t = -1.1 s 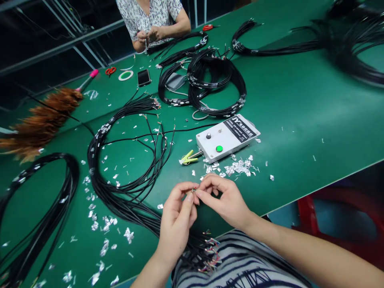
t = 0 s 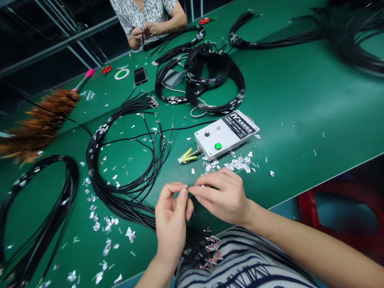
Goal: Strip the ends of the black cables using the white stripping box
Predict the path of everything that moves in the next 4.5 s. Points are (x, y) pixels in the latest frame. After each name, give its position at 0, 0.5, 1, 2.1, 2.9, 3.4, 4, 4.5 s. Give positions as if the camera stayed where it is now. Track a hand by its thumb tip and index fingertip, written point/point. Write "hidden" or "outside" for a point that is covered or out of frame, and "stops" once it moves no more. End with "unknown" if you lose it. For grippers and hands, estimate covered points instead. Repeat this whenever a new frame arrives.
black cable: (187, 190) (187, 189) (184, 189) (191, 188) (186, 184) (182, 184) (179, 179) (175, 166)
left hand: (185, 187)/(186, 190) (186, 185)/(184, 189) (180, 186)/(180, 188) (192, 188)/(190, 192) (186, 181)/(184, 189) (184, 180)/(180, 187) (180, 176)/(177, 183) (178, 163)/(173, 167)
right hand: (195, 189)/(188, 195) (188, 193)/(190, 188) (188, 194)/(188, 190) (196, 187)/(194, 194) (197, 177)/(200, 181) (188, 178)/(187, 183) (192, 167)/(193, 168) (193, 150)/(195, 157)

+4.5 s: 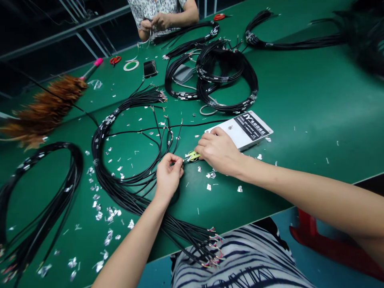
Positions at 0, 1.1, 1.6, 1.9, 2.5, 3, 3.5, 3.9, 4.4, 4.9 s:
black cable: (183, 162) (185, 159) (155, 156) (131, 134) hidden hidden hidden hidden hidden hidden
black cable: hidden hidden hidden hidden (152, 216) (207, 187) (202, 185) (203, 186) (200, 188) (201, 184)
left hand: (186, 158)/(181, 163) (188, 157)/(183, 160) (151, 146)/(146, 149) (132, 136)/(128, 135) (147, 211)/(150, 217) (208, 187)/(206, 194) (208, 187)/(201, 194) (209, 190)/(201, 195) (208, 189)/(200, 197) (208, 186)/(207, 179)
right hand: (201, 147)/(203, 154) (241, 157)/(236, 163) (238, 167)/(234, 173) (231, 185)/(226, 189) (222, 193)/(215, 193) (217, 187)/(212, 185) (206, 186)/(204, 180) (205, 186)/(206, 184) (203, 182)/(203, 186) (201, 186)/(201, 189)

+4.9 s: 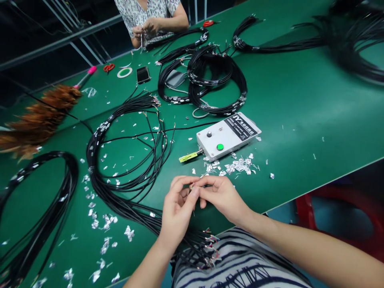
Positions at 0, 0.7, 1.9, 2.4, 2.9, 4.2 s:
black cable: (192, 187) (189, 185) (176, 166) (178, 163) (178, 163) hidden
left hand: (199, 189)/(199, 182) (191, 182)/(187, 188) (178, 164)/(174, 168) (179, 161)/(175, 165) (179, 160)/(176, 164) (160, 180)/(160, 181)
right hand: (191, 189)/(193, 192) (194, 185)/(194, 179) (196, 152)/(195, 156) (191, 151)/(193, 156) (194, 155)/(191, 154) (221, 188)/(215, 190)

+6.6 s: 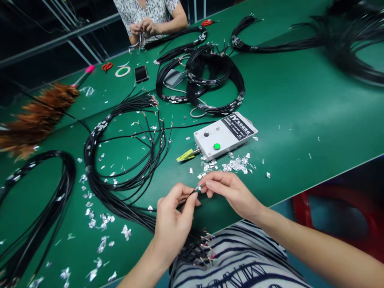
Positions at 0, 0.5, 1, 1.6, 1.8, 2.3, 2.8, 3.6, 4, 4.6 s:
black cable: (194, 191) (192, 187) (192, 187) (193, 190) (194, 188) (190, 183) (175, 174) (175, 162) stops
left hand: (196, 192)/(197, 199) (194, 190)/(195, 195) (196, 187)/(194, 194) (204, 189)/(201, 188) (195, 183)/(193, 185) (190, 181)/(186, 185) (176, 173)/(173, 177) (179, 160)/(173, 164) stops
right hand: (203, 182)/(199, 187) (206, 185)/(201, 184) (194, 187)/(194, 188) (194, 193)/(195, 194) (193, 188)/(196, 191) (197, 182)/(195, 182) (191, 163)/(191, 163) (190, 150)/(191, 155) (190, 152)/(190, 155) (227, 157)/(222, 163)

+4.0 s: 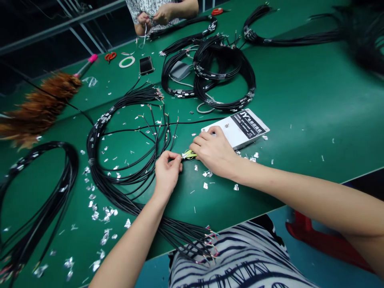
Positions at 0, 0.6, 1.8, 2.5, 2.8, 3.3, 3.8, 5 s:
black cable: (181, 158) (181, 158) (131, 159) hidden hidden hidden hidden hidden
black cable: hidden hidden hidden (158, 216) (214, 216) (201, 191) (194, 185) (191, 192)
left hand: (184, 155)/(179, 159) (184, 156)/(178, 159) (139, 157)/(141, 162) (158, 215)/(162, 219) (209, 215)/(216, 225) (201, 194)/(204, 201) (197, 187)/(200, 194) (192, 191)/(195, 194)
right hand: (196, 148)/(195, 152) (236, 156)/(230, 161) (196, 172)/(198, 172) (205, 188)/(206, 187) (204, 193)/(205, 191) (213, 178)/(205, 185) (203, 177)/(197, 178) (189, 191)/(195, 195)

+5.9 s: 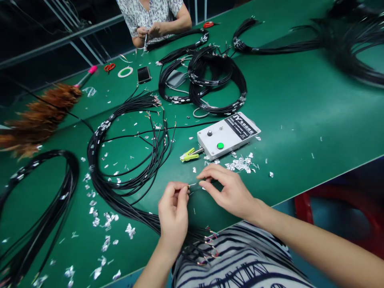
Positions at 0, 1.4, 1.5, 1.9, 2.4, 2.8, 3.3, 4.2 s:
black cable: (188, 186) (179, 162) (179, 162) (179, 161) (133, 160) hidden hidden hidden
black cable: hidden hidden hidden hidden hidden (164, 219) (190, 229) (196, 187)
left hand: (186, 187)/(189, 191) (180, 160)/(178, 163) (180, 160)/(178, 163) (180, 160)/(177, 163) (130, 144)/(126, 150) (156, 226)/(167, 225) (177, 226)/(181, 234) (198, 185)/(200, 193)
right hand: (199, 181)/(197, 182) (192, 152)/(193, 154) (194, 153)/(193, 151) (233, 157)/(224, 161) (225, 172)/(218, 177) (221, 185)/(213, 188) (212, 188)/(205, 190) (197, 185)/(199, 185)

